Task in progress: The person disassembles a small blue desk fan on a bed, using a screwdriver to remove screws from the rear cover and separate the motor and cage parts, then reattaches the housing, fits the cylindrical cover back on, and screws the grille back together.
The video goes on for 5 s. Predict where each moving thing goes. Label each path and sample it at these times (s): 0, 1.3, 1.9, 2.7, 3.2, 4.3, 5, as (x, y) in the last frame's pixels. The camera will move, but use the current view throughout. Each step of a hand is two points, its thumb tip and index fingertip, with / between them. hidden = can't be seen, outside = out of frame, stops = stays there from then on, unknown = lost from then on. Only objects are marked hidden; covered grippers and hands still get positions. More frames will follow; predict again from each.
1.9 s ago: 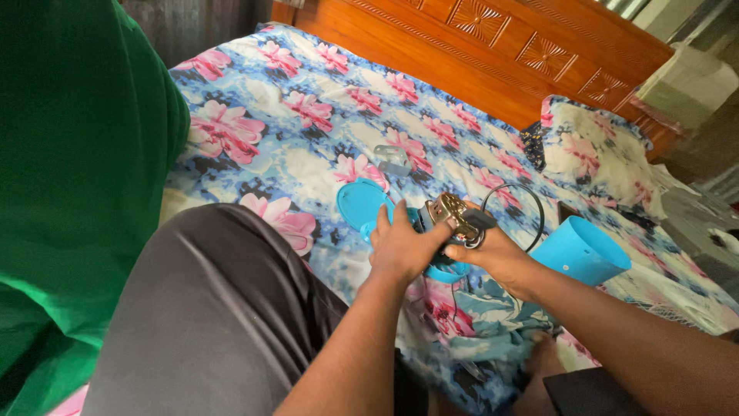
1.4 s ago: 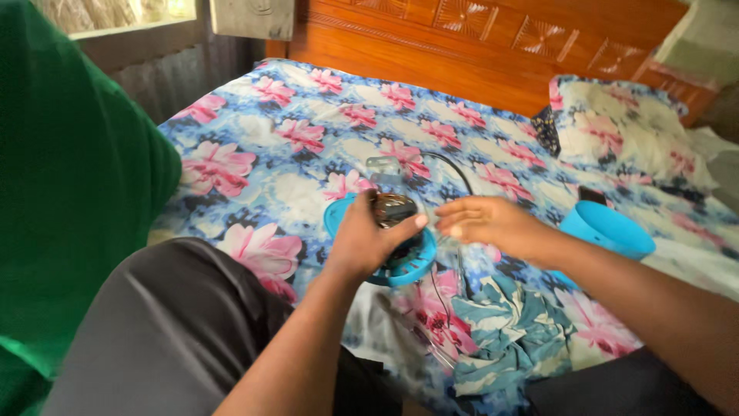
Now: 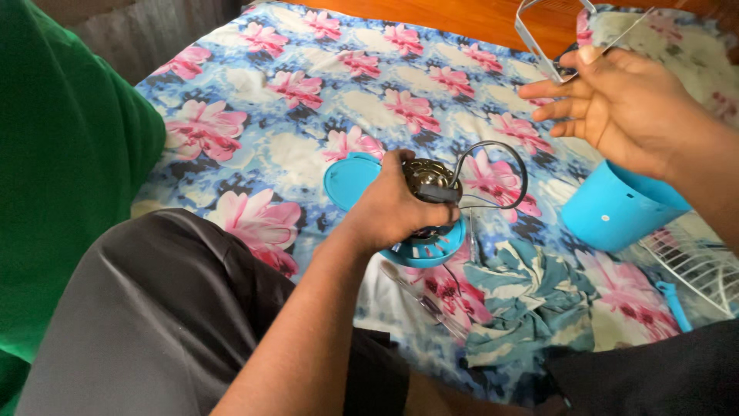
fan motor with blue vented cover: (427, 210) (443, 212) (438, 211) (397, 204) (392, 203) (436, 229) (435, 230)
grey U-shaped metal bracket: (560, 49) (438, 152) (411, 159) (373, 143) (367, 139) (425, 190) (433, 189)
small silver screw: hidden hidden hidden hidden (438, 247) (490, 162) hidden
left hand: (453, 214)/(410, 160) (454, 165)/(400, 127) (430, 165)/(396, 137) (379, 155)/(358, 136) (370, 156)/(353, 144) (457, 194)/(449, 136) (457, 198)/(453, 140)
right hand: (593, 62)/(577, 72) (466, 180)/(464, 170) (461, 192)/(451, 175) (475, 216)/(462, 210) (445, 248)/(440, 240) (508, 166)/(491, 155) (484, 212)/(469, 206)

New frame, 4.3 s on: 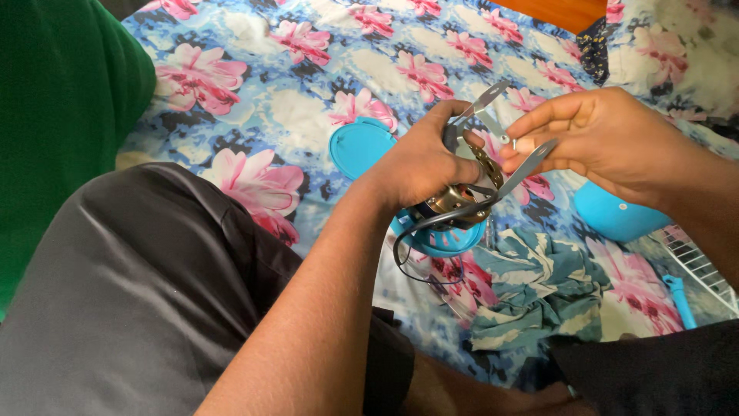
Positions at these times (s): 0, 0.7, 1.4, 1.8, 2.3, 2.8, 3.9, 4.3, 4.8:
fan motor with blue vented cover: (448, 211) (447, 212) (449, 214) (448, 215) (449, 215) (448, 208) (453, 194) (456, 207) (458, 203)
grey U-shaped metal bracket: (491, 156) (493, 155) (493, 156) (491, 159) (492, 155) (486, 152) (478, 134) (496, 145) (495, 142)
slim clear-handled screwdriver: (492, 231) (492, 231) (492, 231) (492, 231) (492, 231) (492, 231) outside (569, 82) (576, 96)
left hand: (477, 176)/(471, 112) (476, 179)/(475, 117) (477, 179)/(475, 117) (476, 179)/(475, 118) (476, 177)/(472, 115) (473, 167)/(466, 110) (468, 155)/(458, 118) (476, 169)/(467, 129) (480, 164)/(469, 122)
right hand: (535, 149)/(515, 136) (503, 197)/(486, 189) (508, 196)/(486, 187) (507, 200)/(488, 191) (507, 201)/(485, 192) (513, 189)/(507, 193) outside (579, 70)/(565, 52) (589, 88)/(574, 73)

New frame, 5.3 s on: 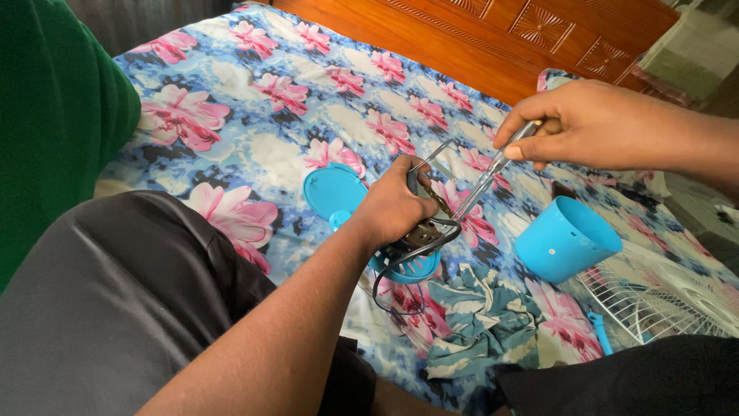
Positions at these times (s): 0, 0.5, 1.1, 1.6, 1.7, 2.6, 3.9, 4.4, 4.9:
right hand: (506, 160)/(504, 147) (488, 166)/(481, 152) (500, 151)/(502, 150) (498, 159)/(494, 151) (502, 147)/(505, 149) (499, 163)/(504, 162) (496, 167)/(503, 166) (487, 170)/(500, 170) (498, 152)/(508, 163)

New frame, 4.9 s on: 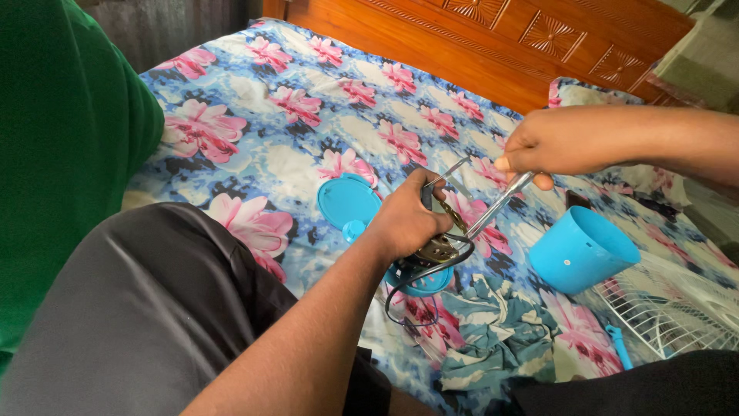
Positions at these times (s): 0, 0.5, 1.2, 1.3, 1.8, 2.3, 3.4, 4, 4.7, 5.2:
fan motor with blue vented cover: (430, 255) (429, 254) (426, 255) (428, 257) (429, 254) (420, 247) (351, 183) (396, 238) (378, 232) (416, 255)
grey U-shaped metal bracket: (457, 205) (457, 204) (453, 202) (457, 205) (457, 201) (442, 199) (300, 115) (399, 182) (353, 179) (430, 204)
slim clear-handled screwdriver: (508, 193) (506, 196) (499, 194) (502, 193) (504, 194) (521, 154) hidden (467, 278) stops
small silver screw: hidden hidden hidden hidden hidden hidden (402, 254) (476, 203) (498, 203) (456, 208)
left hand: (446, 222)/(437, 187) (446, 223)/(437, 188) (445, 220)/(437, 186) (445, 224)/(440, 189) (446, 220)/(440, 186) (428, 208)/(421, 179) (315, 118)/(331, 117) (399, 183)/(398, 181) (365, 177)/(387, 185) (422, 200)/(412, 191)
right hand: (506, 164)/(518, 174) (505, 192)/(514, 189) (493, 189)/(520, 187) (498, 176)/(542, 180) (503, 196)/(500, 188) (532, 137)/(539, 151) (405, 250)/(403, 243) (489, 203)/(480, 204) (509, 201)/(501, 201) (463, 207)/(455, 198)

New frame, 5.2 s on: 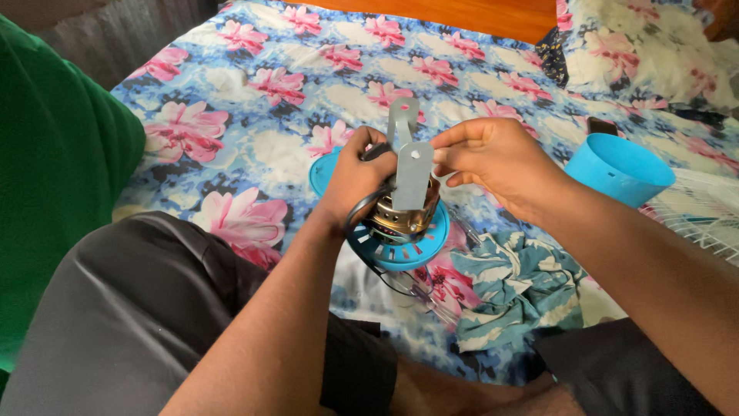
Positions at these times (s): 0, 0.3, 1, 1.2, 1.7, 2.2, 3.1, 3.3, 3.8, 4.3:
grey U-shaped metal bracket: (409, 162) (415, 159) (439, 168) (441, 169) (441, 166) (439, 164) (443, 166) stops
left hand: (399, 158)/(388, 151) (404, 158)/(392, 151) (422, 167)/(408, 146) (423, 168)/(409, 147) (422, 166)/(409, 146) (419, 162)/(407, 143) (420, 162)/(409, 146) (423, 164)/(410, 146) (422, 164)/(407, 146) (421, 178)/(404, 152)
right hand: (441, 158)/(433, 150) (429, 156)/(423, 150) (427, 168)/(420, 155) (427, 167)/(424, 156) (425, 163)/(431, 159) (427, 162)/(428, 157) (431, 159)/(447, 168) (428, 165)/(422, 157) (433, 165)/(440, 164) (437, 175)/(422, 169)

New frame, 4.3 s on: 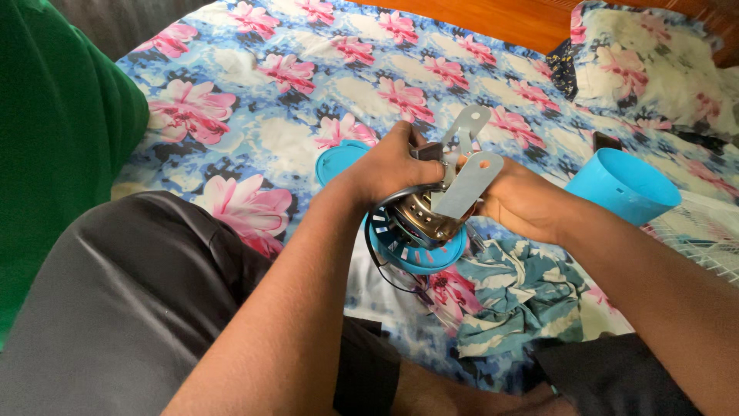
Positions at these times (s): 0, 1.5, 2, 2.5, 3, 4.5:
grey U-shaped metal bracket: (464, 170) (413, 139) (425, 139) (440, 141) (442, 141) (447, 143)
slim clear-handled screwdriver: (473, 242) (469, 178) (538, 113) (516, 125) (516, 128) (513, 112)
left hand: (441, 176)/(424, 149) (446, 177)/(389, 128) (453, 174)/(383, 124) (459, 183)/(391, 123) (461, 188)/(391, 124) (462, 192)/(397, 127)
right hand: (459, 174)/(442, 167) (471, 203)/(470, 202) (566, 111)/(566, 104) (530, 121)/(529, 108) (529, 123)/(528, 112) (514, 122)/(513, 105)

